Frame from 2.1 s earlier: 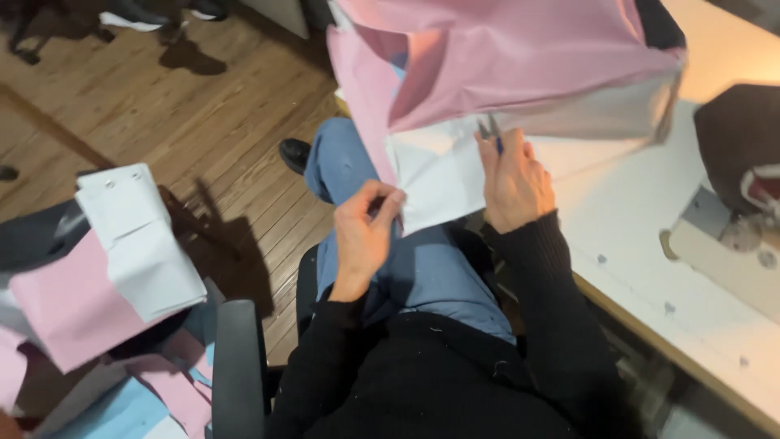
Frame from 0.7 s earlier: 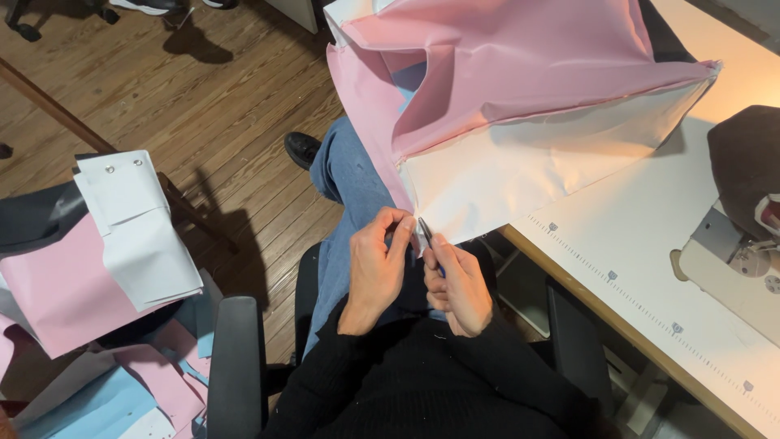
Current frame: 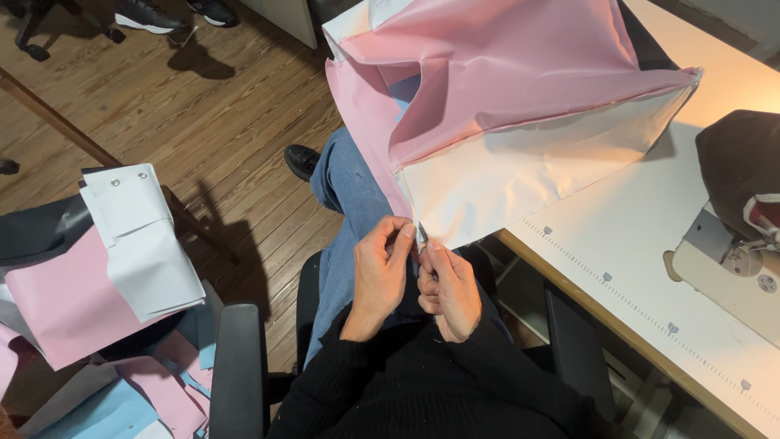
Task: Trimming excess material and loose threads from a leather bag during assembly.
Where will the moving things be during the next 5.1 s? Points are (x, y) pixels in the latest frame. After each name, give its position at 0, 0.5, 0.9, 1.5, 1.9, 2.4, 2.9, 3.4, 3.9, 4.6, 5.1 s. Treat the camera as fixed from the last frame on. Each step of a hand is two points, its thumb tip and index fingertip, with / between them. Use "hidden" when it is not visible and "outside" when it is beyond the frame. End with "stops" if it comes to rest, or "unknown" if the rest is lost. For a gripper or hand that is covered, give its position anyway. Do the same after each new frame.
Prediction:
pink and white leather bag: (502, 95) (503, 94) (502, 98) (497, 102) (496, 103) (507, 103) (502, 103) (488, 100) (494, 114) (486, 117) (481, 118)
blue-handled thread snips: (424, 244) (442, 258) (507, 158) (517, 147) (430, 240) (430, 237) (425, 236) (539, 153) (547, 171) (411, 240) (409, 239)
left hand: (411, 225)/(416, 231) (407, 223)/(408, 228) (411, 214)/(403, 217) (400, 206)/(397, 212) (405, 205)/(400, 206) (410, 212)/(413, 218) (410, 218)/(414, 221) (396, 199)/(387, 200) (385, 195)/(391, 201) (387, 221)/(389, 221) (389, 227)/(393, 224)
right hand: (438, 241)/(433, 271) (455, 248)/(440, 272) (498, 164)/(507, 155) (503, 150)/(508, 151) (442, 232)/(433, 264) (441, 229)/(430, 263) (437, 234)/(427, 264) (532, 163)/(538, 166) (533, 176)/(554, 181) (425, 232)/(417, 266) (419, 236)/(415, 271)

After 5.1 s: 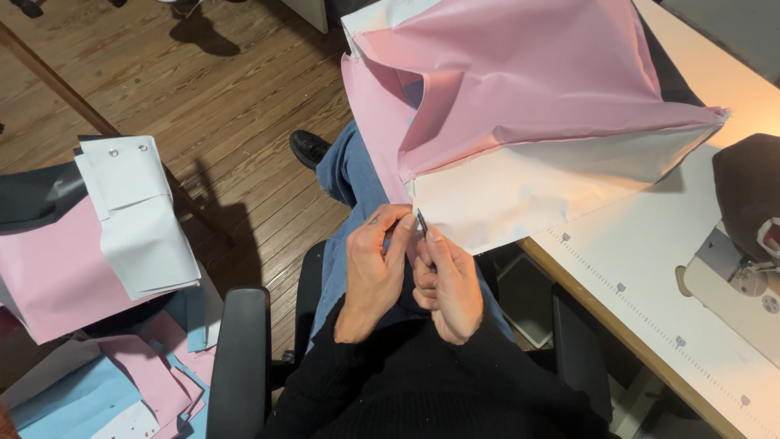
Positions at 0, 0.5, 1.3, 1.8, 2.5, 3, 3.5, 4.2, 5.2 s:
pink and white leather bag: (514, 112) (519, 107) (525, 113) (623, 117) (546, 140) (583, 140) (548, 125) (540, 97) (576, 114)
blue-handled thread snips: (425, 232) (423, 235) (566, 187) (613, 215) outside (626, 5) (596, 27) (558, 55) (513, 251)
left hand: (410, 218)/(413, 215) (408, 216)/(410, 218) (416, 189)/(404, 195) (462, 149)/(464, 143) (447, 210)/(444, 202) (421, 195)/(419, 201) (450, 183)/(444, 193) (447, 189)/(444, 197) (473, 218)/(468, 227)
right hand: (437, 230)/(430, 265) (441, 231)/(435, 264) (556, 199)/(578, 193) (597, 216)/(618, 216) (564, 11)/outside (617, 29)/(621, 10) outside (559, 58)/(543, 28) (525, 258)/(499, 278)

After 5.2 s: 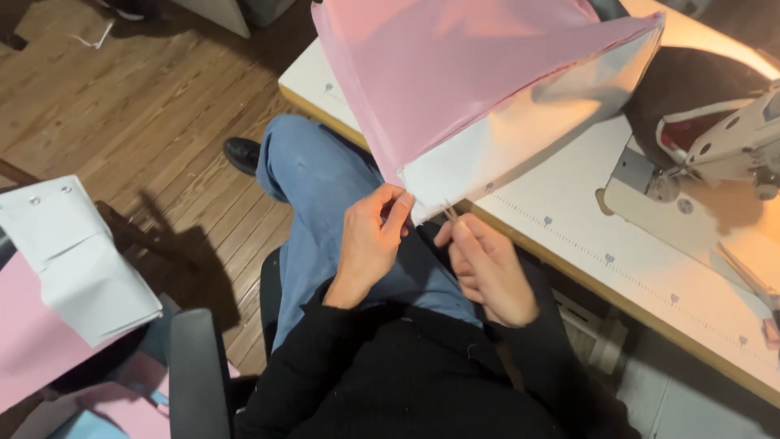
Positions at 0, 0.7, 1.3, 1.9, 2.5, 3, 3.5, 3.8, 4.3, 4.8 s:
pink and white leather bag: (481, 67) (467, 79) (464, 84) (457, 83) (453, 83) (454, 86) (438, 75) (451, 65) (461, 85) (462, 89)
blue-handled thread snips: (453, 217) (437, 230) (432, 225) (430, 229) (427, 226) (426, 226) (514, 168) (443, 155) (453, 151) (416, 235)
left hand: (409, 193)/(408, 203) (412, 209)/(409, 218) (410, 211)/(410, 222) (411, 215)/(407, 225) (404, 215)/(400, 226) (405, 218)/(401, 228) (390, 203)/(382, 214) (390, 197)/(380, 206) (376, 201)/(383, 211) (387, 207)/(393, 217)
right hand: (466, 222)/(447, 247) (448, 227)/(454, 265) (444, 224)/(451, 262) (441, 230)/(445, 264) (438, 227)/(445, 264) (435, 225)/(447, 263) (507, 183)/(496, 200) (441, 164)/(442, 152) (457, 157)/(443, 164) (423, 224)/(430, 261)

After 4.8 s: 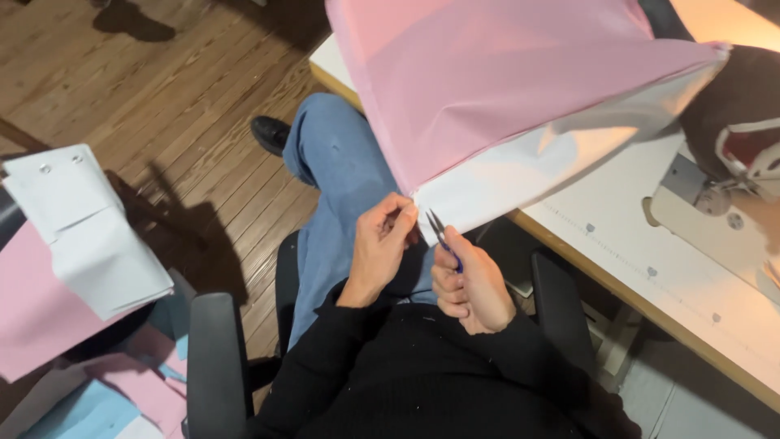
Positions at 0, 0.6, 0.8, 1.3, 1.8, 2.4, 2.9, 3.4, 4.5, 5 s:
pink and white leather bag: (506, 88) (503, 86) (503, 86) (501, 83) (495, 62) (504, 82) (472, 91) (475, 102) (472, 98) (480, 94)
blue-handled thread snips: (442, 238) (433, 227) (432, 224) (428, 227) (504, 125) (474, 125) (501, 167) (408, 241) stops
left hand: (412, 205)/(418, 216) (414, 209)/(419, 219) (413, 210)/(419, 220) (409, 209)/(415, 220) (399, 188)/(385, 199) (395, 196)/(384, 203) (377, 222)/(385, 235) (386, 219)/(387, 230) (390, 221)/(395, 232) (392, 221)/(400, 231)
right hand: (451, 227)/(455, 266) (444, 220)/(450, 259) (444, 216)/(447, 254) (439, 228)/(443, 262) (504, 131)/(507, 108) (468, 137)/(489, 144) (513, 179)/(500, 218) (420, 236)/(427, 275) (422, 239)/(428, 278) (420, 239)/(421, 277)

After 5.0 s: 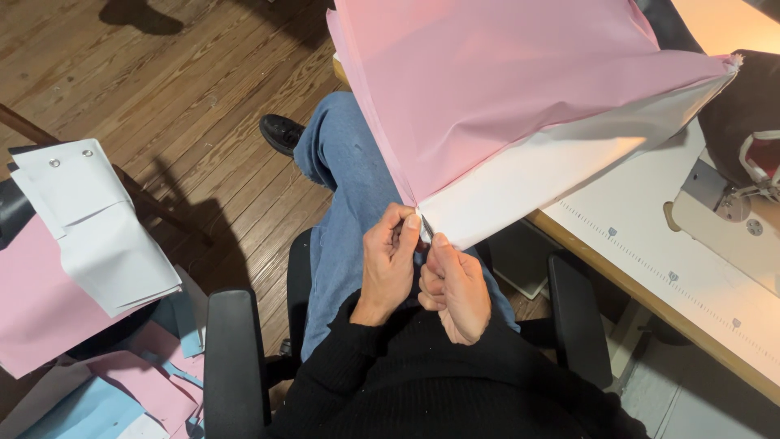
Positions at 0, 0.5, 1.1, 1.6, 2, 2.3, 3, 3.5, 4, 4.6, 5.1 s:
pink and white leather bag: (512, 88) (512, 86) (509, 87) (513, 89) (508, 99) (508, 94) (502, 86) (499, 85) (504, 77) (491, 90) (510, 90)
blue-handled thread snips: (431, 234) (434, 236) (429, 235) (432, 236) (438, 242) (432, 242) (422, 233) (427, 237) (539, 136) (523, 128) (606, 184)
left hand: (416, 216)/(423, 226) (414, 214)/(422, 225) (414, 216)/(421, 227) (416, 218)/(413, 221) (400, 211)/(404, 225) (404, 212)/(406, 227) (405, 216)/(411, 227) (398, 215)/(406, 228) (410, 200)/(399, 206) (401, 206)/(392, 208) (419, 206)/(423, 213)
right hand: (444, 235)/(444, 274) (446, 234)/(446, 272) (443, 236)/(449, 275) (445, 238)/(448, 274) (456, 242)/(461, 280) (444, 239)/(453, 281) (433, 232)/(447, 272) (440, 234)/(450, 276) (540, 149)/(543, 133) (536, 147)/(536, 133) (628, 192)/(569, 222)

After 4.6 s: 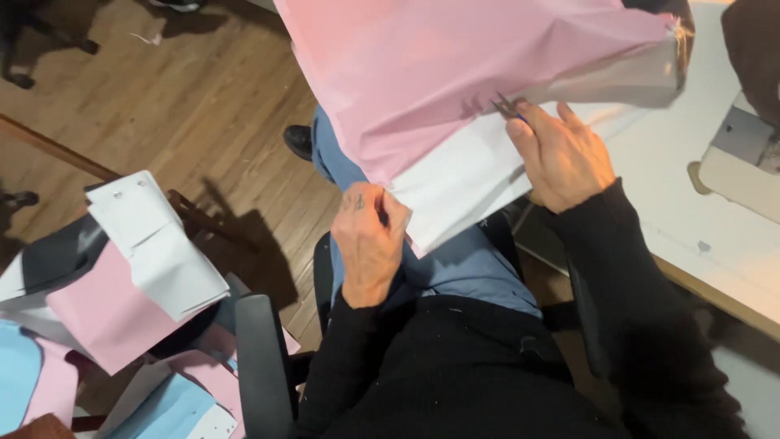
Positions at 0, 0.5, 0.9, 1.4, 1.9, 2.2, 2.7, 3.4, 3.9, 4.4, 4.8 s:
pink and white leather bag: (469, 79) (489, 77) (486, 78) (491, 78) (486, 83) (489, 85) stops
blue-handled thread snips: (509, 111) (579, 159) (470, 217) (496, 193) (448, 228) (444, 220) (440, 223) (441, 224) (452, 244) (451, 243) (445, 237)
left hand: (397, 199)/(388, 201) (413, 197)/(420, 204) (435, 188)/(418, 202) (414, 187)/(414, 197) (404, 194)/(398, 189) (407, 195)/(409, 195) (403, 196)/(409, 194) (417, 189)/(405, 197) (418, 223)/(421, 222) (422, 231)/(427, 230) (427, 234)/(430, 232)
right hand: (521, 128)/(526, 114) (597, 164)/(549, 199) (469, 232)/(461, 231) (503, 204)/(486, 231) (459, 224)/(457, 266) (458, 214)/(473, 255) (454, 219)/(452, 259) (456, 220)/(479, 263) (464, 233)/(475, 278) (464, 233)/(475, 279) (463, 232)/(481, 276)

